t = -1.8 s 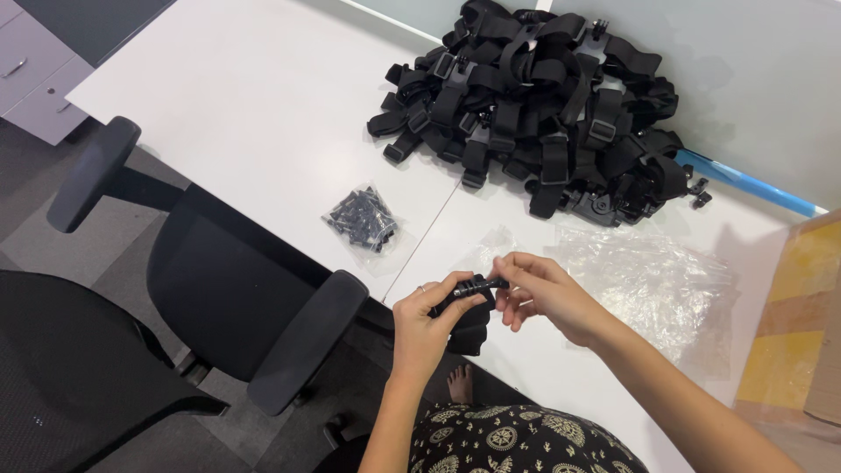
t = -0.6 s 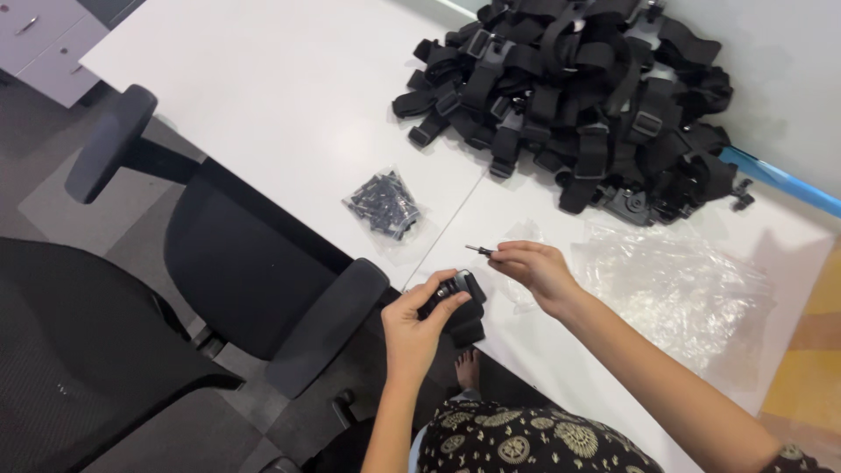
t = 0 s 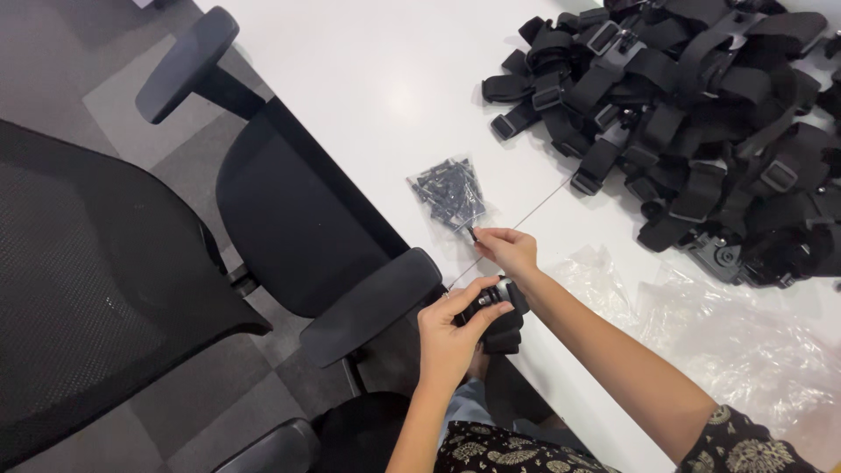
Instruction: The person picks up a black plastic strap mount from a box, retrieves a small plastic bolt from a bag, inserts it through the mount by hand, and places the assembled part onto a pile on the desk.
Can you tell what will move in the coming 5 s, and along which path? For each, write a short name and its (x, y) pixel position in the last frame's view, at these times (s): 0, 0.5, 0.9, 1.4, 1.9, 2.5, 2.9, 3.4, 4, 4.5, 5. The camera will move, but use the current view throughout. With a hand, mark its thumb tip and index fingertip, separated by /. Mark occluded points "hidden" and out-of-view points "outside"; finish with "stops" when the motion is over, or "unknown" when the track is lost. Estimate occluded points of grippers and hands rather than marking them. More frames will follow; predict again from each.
black head strap mount: (502, 313) (477, 313) (498, 317) (546, 334) (641, 336) (701, 285) (703, 255) (699, 111) (659, 25) (669, 16) hidden
black thumb bolt: (473, 234) (452, 224) hidden hidden hidden hidden hidden hidden hidden hidden hidden
clear plastic zip bag: (591, 284) (591, 284) (591, 284) (591, 284) (591, 284) (591, 284) (591, 284) (591, 284) (591, 284) (591, 284) (596, 303)
left hand: (506, 309)/(497, 282) (480, 308)/(470, 281) (500, 307)/(490, 278) (541, 331)/(537, 295) (643, 338)/(636, 303) (658, 287)/(642, 300) (692, 251)/(680, 251) (709, 93)/(693, 115) (673, 34)/(636, 17) (573, 272)/(553, 254) (536, 295)/(530, 292)
right hand: (478, 229)/(481, 233) (461, 228)/(457, 214) (512, 266)/(485, 297) (562, 344)/(568, 327) (676, 356)/(661, 294) (758, 293)/(767, 274) (749, 248)/(757, 233) (804, 216)/(802, 193) (802, 261)/(802, 246) (596, 323)/(596, 291) (574, 348)/(575, 308)

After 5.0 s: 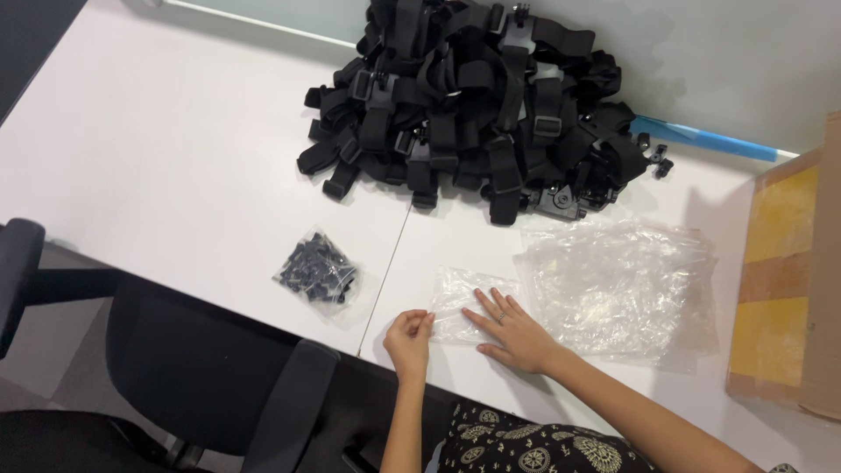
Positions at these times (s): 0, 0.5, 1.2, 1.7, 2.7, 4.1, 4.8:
clear plastic zip bag: (468, 305) (447, 322) (454, 375) (477, 422) (449, 340) (626, 318) (603, 308)
left hand: (429, 315)/(424, 315) (414, 329)/(402, 317) (451, 361)/(440, 341) (440, 354)/(440, 342) (404, 331)/(422, 320) (593, 308)/(589, 302) (551, 299)/(549, 292)
right hand: (479, 346)/(465, 308) (500, 348)/(487, 321) (475, 334)/(463, 330) (483, 321)/(473, 317) (495, 384)/(481, 346) (673, 335)/(683, 309) (645, 316)/(655, 283)

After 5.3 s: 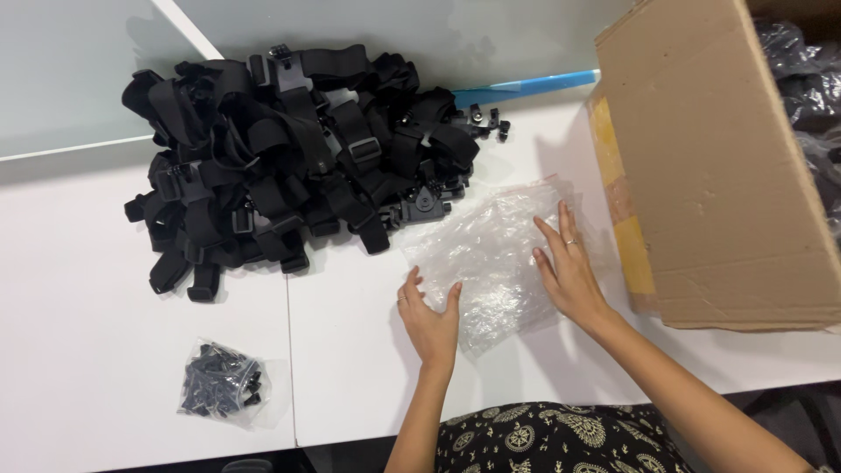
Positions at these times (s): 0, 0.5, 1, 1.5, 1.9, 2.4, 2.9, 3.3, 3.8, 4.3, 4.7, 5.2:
black head strap mount: hidden hidden hidden hidden hidden (763, 182) outside outside (597, 285) (461, 322) (420, 348) (426, 357)
black thumb bolt: hidden hidden hidden hidden hidden hidden hidden (802, 256) (602, 350) hidden hidden hidden
left hand: (460, 287)/(419, 270) (582, 277)/(557, 240) outside (747, 139)/(758, 115) (744, 134)/(757, 117) (771, 121)/(800, 69) outside (816, 190)/(802, 175) (541, 310)/(546, 298) (462, 348)/(461, 340) (450, 359)/(444, 352) (431, 362)/(435, 358)
right hand: (534, 251)/(534, 219) (615, 330)/(590, 284) outside (787, 187)/(774, 120) (674, 186)/(664, 177) (722, 152)/(710, 129) outside outside (679, 231)/(649, 220) (483, 357)/(472, 341) (449, 351)/(443, 344) (446, 349)/(448, 347)

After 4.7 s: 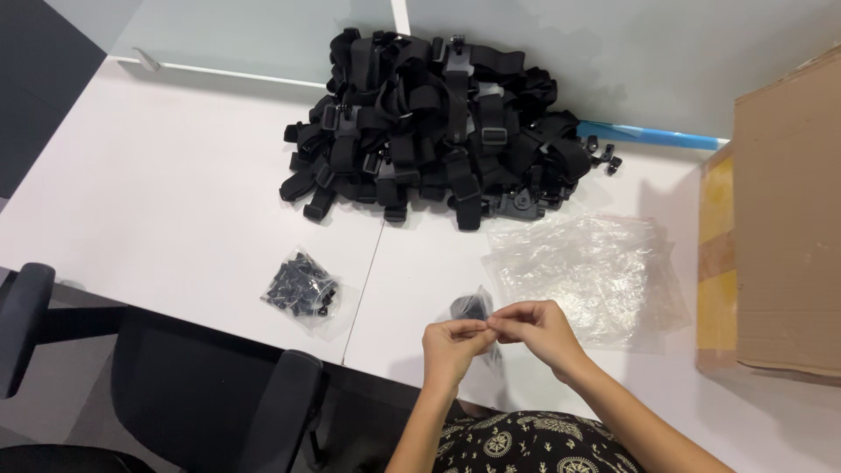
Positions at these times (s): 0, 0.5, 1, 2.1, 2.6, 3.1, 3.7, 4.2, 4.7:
clear plastic zip bag: (478, 326) (441, 339) (429, 338) (413, 352) (412, 334) (361, 324) stops
black head strap mount: (469, 313) (471, 324) (471, 321) (462, 324) (471, 302) (508, 264) (462, 326) (458, 348) (443, 363)
black thumb bolt: hidden hidden hidden hidden hidden (535, 258) (483, 318) (471, 310) (470, 338)
left hand: (493, 331)/(489, 325) (475, 329)/(478, 329) (456, 321)/(454, 313) (457, 356)/(440, 303) (434, 333)/(425, 310) (440, 322)/(393, 286) (469, 332)/(464, 301) (468, 326)/(455, 301) (462, 355)/(457, 322)
right hand: (495, 322)/(490, 318) (491, 323)/(492, 325) (511, 312)/(510, 303) (465, 330)/(459, 309) (497, 291)/(490, 288) (529, 269)/(527, 259) (499, 305)/(485, 313) (484, 314)/(476, 303) (484, 347)/(479, 365)

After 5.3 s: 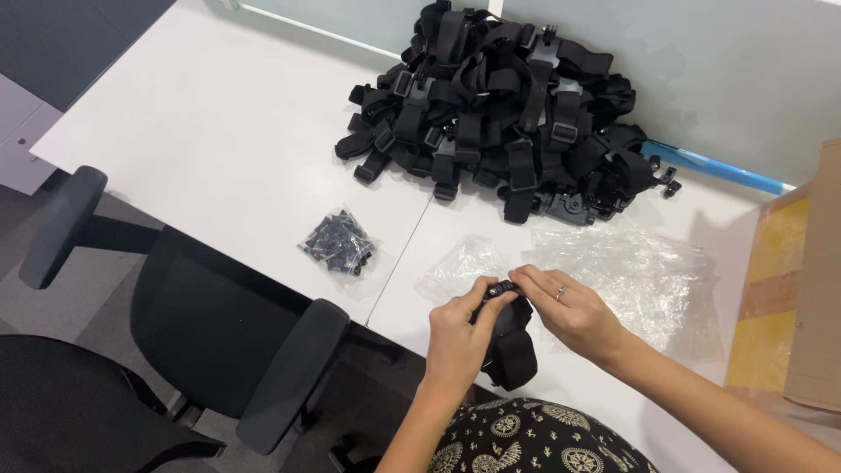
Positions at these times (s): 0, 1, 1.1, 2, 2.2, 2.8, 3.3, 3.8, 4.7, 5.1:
black head strap mount: (507, 334) (500, 327) (502, 331) (499, 336) (496, 338) (494, 342) (491, 345) (492, 343) (490, 345) (484, 340)
black thumb bolt: (510, 285) (506, 284) (505, 282) (527, 294) (524, 294) (523, 298) (518, 299) (516, 300) (519, 303) (524, 290)
left hand: (508, 299)/(500, 284) (499, 299)/(491, 276) (496, 297)/(491, 278) (500, 308)/(497, 283) (493, 307)/(491, 282) (493, 311)/(490, 286) (489, 316)/(485, 291) (492, 315)/(487, 292) (492, 320)/(486, 296) (481, 316)/(474, 290)
right hand: (531, 296)/(515, 275) (535, 294)/(509, 273) (533, 290)/(514, 276) (547, 289)/(537, 281) (555, 303)/(551, 290) (555, 279)/(549, 277) (532, 290)/(524, 285) (530, 310)/(532, 306) (525, 288)/(516, 302) (541, 299)/(539, 285)

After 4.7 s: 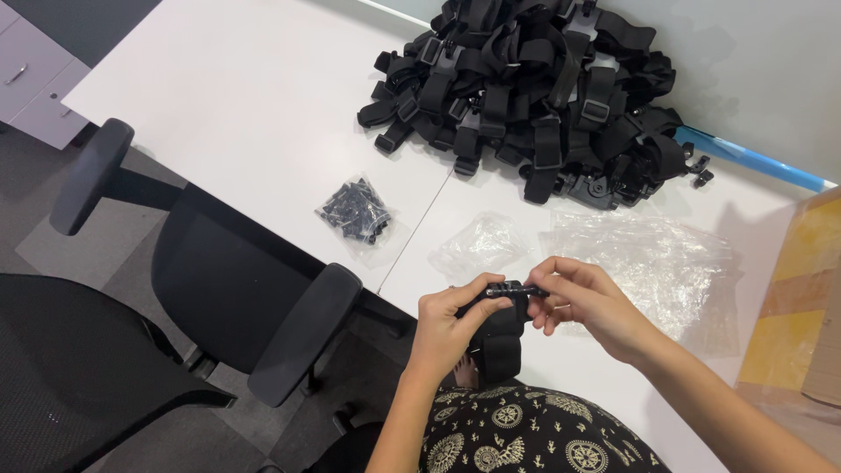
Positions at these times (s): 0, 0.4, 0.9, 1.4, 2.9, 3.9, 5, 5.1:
clear plastic zip bag: (481, 244) (481, 244) (481, 244) (481, 244) (481, 244) (481, 244) (478, 236) (476, 226)
black head strap mount: (499, 328) (494, 323) (450, 322) (401, 310) (473, 199) (468, 17) hidden hidden
black thumb bolt: (532, 290) (539, 278) (454, 252) (391, 232) hidden hidden hidden hidden
left hand: (504, 304)/(500, 279) (493, 298)/(488, 272) (443, 306)/(433, 283) (397, 299)/(385, 279) (448, 211)/(425, 198) (437, 54)/(434, 36) (457, 237)/(464, 249) (459, 235)/(461, 244)
right hand: (540, 276)/(529, 289) (556, 288)/(556, 273) (474, 252)/(472, 246) (396, 230)/(397, 227) (508, 200)/(527, 200) (494, 30)/(514, 3) (500, 244)/(506, 260) (510, 238)/(517, 255)

